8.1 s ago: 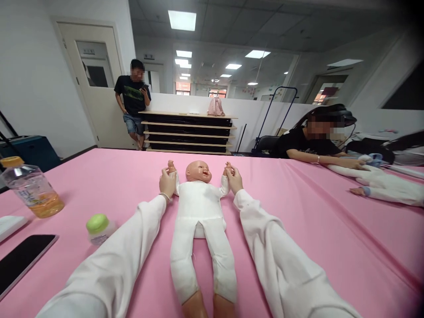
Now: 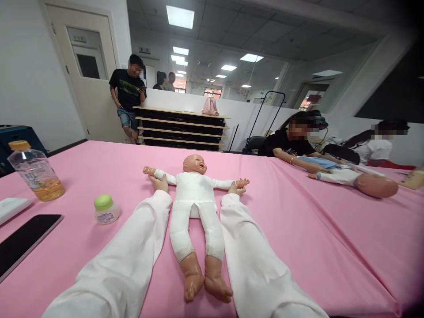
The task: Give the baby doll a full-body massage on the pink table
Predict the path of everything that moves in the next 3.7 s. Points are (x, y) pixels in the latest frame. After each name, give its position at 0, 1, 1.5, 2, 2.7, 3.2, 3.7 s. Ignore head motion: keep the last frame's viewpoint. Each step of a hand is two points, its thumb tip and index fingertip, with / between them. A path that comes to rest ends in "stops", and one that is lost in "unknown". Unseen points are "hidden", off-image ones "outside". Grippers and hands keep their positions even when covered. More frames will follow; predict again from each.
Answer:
right hand: (219, 170)/(221, 165) (204, 177)/(200, 169) (236, 185)/(243, 178) (228, 179)/(237, 167) (204, 178)/(200, 168) unknown

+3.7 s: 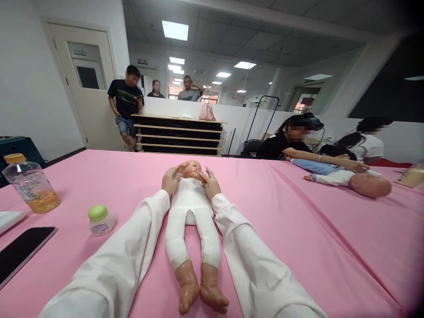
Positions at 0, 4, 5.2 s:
left hand: (178, 175)/(180, 165) (195, 180)/(200, 179) (166, 164)/(161, 156)
right hand: (206, 181)/(200, 172) (173, 223)/(168, 220) (233, 223)/(232, 215)

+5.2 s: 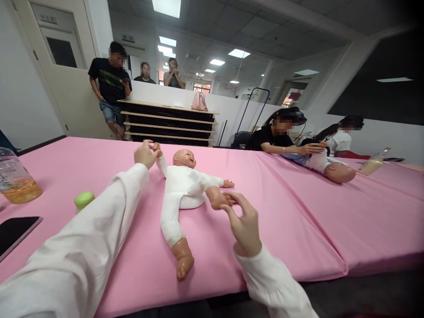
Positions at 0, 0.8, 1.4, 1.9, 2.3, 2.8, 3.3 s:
left hand: (159, 152)/(153, 144) (151, 157)/(149, 153) (133, 170)/(131, 170) (179, 153)/(178, 150) (196, 174)/(195, 175) (138, 173)/(133, 172) (162, 151)/(158, 150)
right hand: (223, 205)/(222, 198) (228, 224)/(232, 217) (219, 266)/(220, 261) (190, 205)/(189, 206) (173, 216)/(174, 217) (224, 263)/(224, 258) (219, 207)/(214, 201)

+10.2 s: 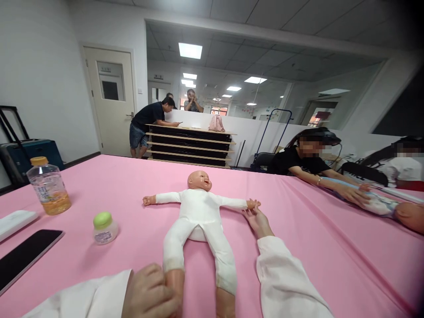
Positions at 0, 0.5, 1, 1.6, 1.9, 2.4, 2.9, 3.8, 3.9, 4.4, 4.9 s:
left hand: (174, 307)/(180, 299) (180, 317)/(164, 317) outside (185, 312)/(187, 311) (166, 293)/(172, 283) (215, 239)/(228, 241) (197, 308)/(201, 291) (182, 285)/(192, 291) (208, 253)/(214, 263) (249, 202)/(242, 193) unknown
right hand: (253, 203)/(250, 198) (253, 208)/(249, 202) (253, 208)/(249, 202) (251, 208)/(249, 202) (252, 206)/(251, 200) (199, 196)/(196, 191) (253, 198)/(252, 196) (251, 205)/(251, 204) (250, 204)/(249, 202) (246, 203)/(246, 199) (247, 203)/(243, 200)

